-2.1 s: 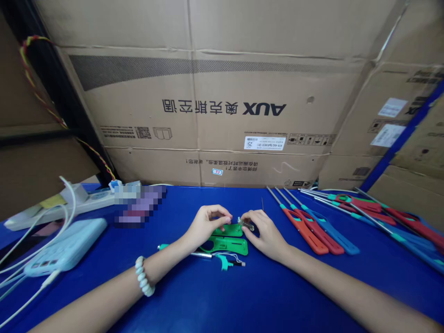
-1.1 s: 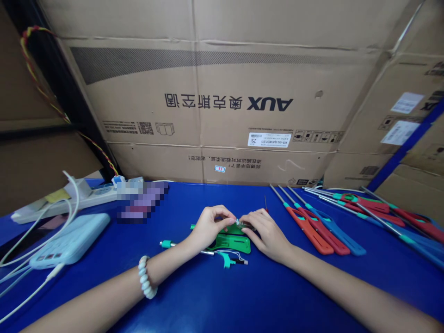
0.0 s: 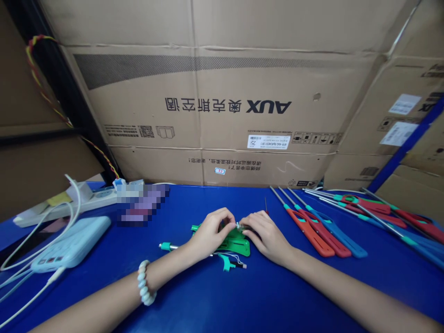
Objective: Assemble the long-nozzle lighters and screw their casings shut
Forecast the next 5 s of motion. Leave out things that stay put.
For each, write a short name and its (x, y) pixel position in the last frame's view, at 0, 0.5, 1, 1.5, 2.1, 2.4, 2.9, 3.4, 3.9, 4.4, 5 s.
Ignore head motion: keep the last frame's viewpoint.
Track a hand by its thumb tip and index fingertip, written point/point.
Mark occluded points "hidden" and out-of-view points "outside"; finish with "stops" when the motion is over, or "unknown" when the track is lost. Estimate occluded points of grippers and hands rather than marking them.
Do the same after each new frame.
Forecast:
green lighter casing half (cover): (232, 234) (232, 234) (232, 234) (232, 234) (232, 234) (232, 234) (232, 234) (232, 234) (229, 235) (225, 228) (224, 226)
small lighter gas tank with valve: (243, 227) (244, 226) (246, 227) (244, 227) (244, 228) (244, 229) (243, 231) (243, 223) (248, 226) (243, 241) (244, 227)
left hand: (236, 222)/(235, 228) (238, 223)/(232, 235) (239, 222)/(234, 235) (239, 224)/(236, 238) (240, 225)/(235, 238) (239, 228)/(236, 239) (235, 227)/(235, 240) (234, 220)/(236, 226) (223, 239)/(224, 245) (219, 239)/(218, 245) (221, 237)/(218, 244)
right hand: (244, 230)/(240, 229) (245, 230)/(241, 229) (247, 228)/(245, 228) (248, 226)/(243, 232) (247, 228)/(244, 234) (246, 229)/(244, 234) (244, 230)/(244, 235) (246, 223)/(244, 228) (247, 228)/(245, 231) (242, 245)/(235, 244) (246, 227)/(240, 229)

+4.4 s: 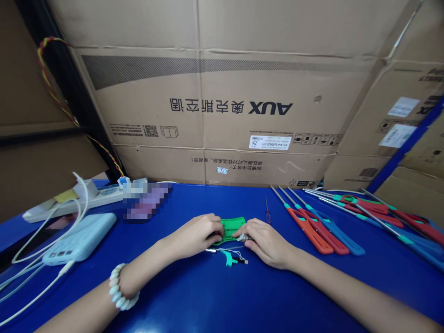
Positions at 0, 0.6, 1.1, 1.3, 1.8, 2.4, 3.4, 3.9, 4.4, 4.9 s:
small lighter gas tank with valve: (245, 238) (246, 224) (247, 225) (247, 225) (248, 225) (248, 227) (245, 231) (243, 233) stops
left hand: (221, 236)/(220, 241) (224, 234)/(220, 241) (234, 242)/(232, 246) (240, 247)/(236, 247) (231, 240)/(229, 247) (235, 242)/(234, 245) (234, 232)/(232, 239) stops
right hand: (244, 241)/(237, 241) (248, 225)/(242, 226) (246, 227)/(245, 227) (246, 227)/(245, 227) (246, 226)/(246, 227) (245, 228)/(244, 228) (243, 234)/(243, 232) (242, 237)/(242, 236) (242, 237)/(243, 236) (241, 238)/(242, 240)

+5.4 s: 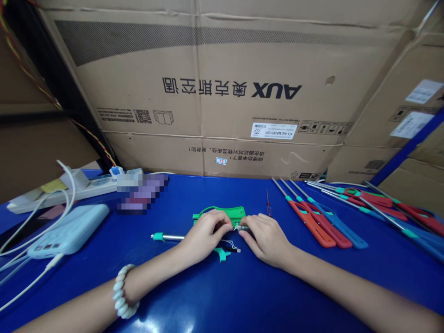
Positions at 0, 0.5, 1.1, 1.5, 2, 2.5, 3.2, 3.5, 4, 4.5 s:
green lighter casing half (inner side up): (232, 224) (232, 224) (232, 224) (232, 224) (232, 224) (232, 224) (232, 224) (232, 224) (232, 224) (223, 232)
metal lighter nozzle with teal tip and wires: (176, 238) (176, 238) (176, 238) (176, 238) (176, 238) (176, 238) (202, 240) (204, 225) (199, 216) (198, 225)
small lighter gas tank with valve: (243, 228) (242, 229) (239, 233) (241, 231) (239, 233) (238, 235) (246, 241) (250, 224) (243, 223) (242, 227)
small black piezo igniter: (234, 250) (234, 250) (234, 250) (234, 250) (234, 250) (234, 250) (234, 250) (245, 241) (236, 226) (231, 236)
left hand: (232, 224)/(230, 233) (232, 225)/(231, 234) (231, 228)/(230, 237) (233, 229)/(230, 237) (230, 231)/(230, 239) (216, 234)/(221, 227) (200, 237)/(208, 243) (211, 225)/(213, 229) (205, 216)/(208, 221) (203, 224)/(205, 229)
right hand: (242, 231)/(241, 230) (241, 232)/(242, 232) (239, 236)/(242, 239) (240, 234)/(242, 235) (239, 237)/(242, 239) (236, 240)/(238, 237) (242, 244)/(244, 244) (247, 226)/(247, 228) (243, 224)/(239, 225) (241, 228)/(238, 227)

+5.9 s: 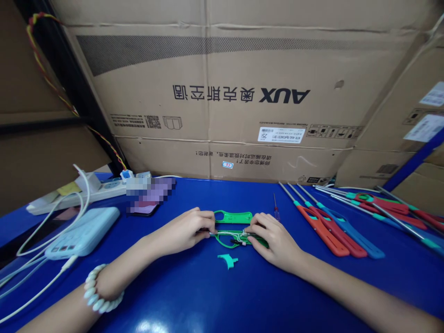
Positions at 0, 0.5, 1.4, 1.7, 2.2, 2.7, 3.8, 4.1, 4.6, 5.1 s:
green lighter casing half (inner side up): (232, 238) (232, 238) (233, 241) (234, 241) (231, 242) (232, 242) (233, 243) (235, 243) (239, 244) (243, 245)
metal lighter nozzle with teal tip and wires: (208, 233) (208, 234) (213, 237) (185, 236) (182, 236) (181, 237) (181, 237) (182, 237) (184, 237) (188, 237)
left hand: (213, 234)/(214, 239) (212, 232)/(215, 238) (218, 235)/(217, 242) (225, 235)/(226, 237) (225, 233)/(224, 240) (225, 233)/(224, 239) (225, 231)/(224, 240) (227, 236)/(229, 239) (226, 238)/(231, 240) (229, 242)/(233, 242)
right hand: (250, 234)/(246, 235) (253, 236)/(246, 234) (254, 241)/(253, 245) (250, 239)/(246, 240) (250, 236)/(244, 244) (249, 240)/(244, 244) stops

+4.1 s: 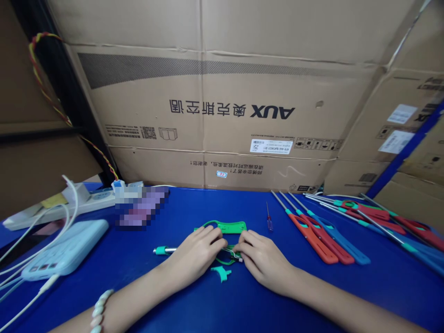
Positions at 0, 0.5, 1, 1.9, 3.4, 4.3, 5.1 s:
metal lighter nozzle with teal tip and wires: (175, 250) (177, 249) (181, 250) (179, 249) (174, 250) (174, 246) (179, 240)
teal plastic trigger: (221, 273) (221, 273) (221, 273) (221, 273) (221, 273) (221, 273) (225, 254)
right hand: (243, 253)/(234, 254) (242, 253)/(234, 255) (242, 253)/(235, 255) (243, 254)/(235, 254) (243, 251)/(240, 256) (241, 256)/(243, 260) (243, 255)/(243, 259)

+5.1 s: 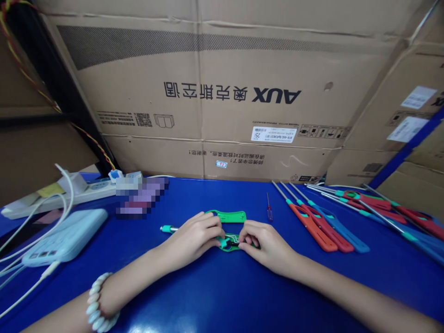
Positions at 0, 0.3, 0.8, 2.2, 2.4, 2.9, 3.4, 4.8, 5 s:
green lighter casing half (inner side up): (230, 244) (230, 244) (231, 252) stops
metal lighter nozzle with teal tip and wires: (177, 229) (178, 229) (164, 251) (160, 256) stops
teal plastic trigger: (224, 242) (226, 242) (228, 249) stops
left hand: (223, 239)/(222, 242) (225, 238)/(225, 242) (228, 248)/(230, 249) (229, 247)/(229, 248) (229, 248)/(230, 248) (227, 245)/(232, 246) (217, 247)/(234, 244) (230, 247)/(229, 247) (231, 246)/(229, 247)

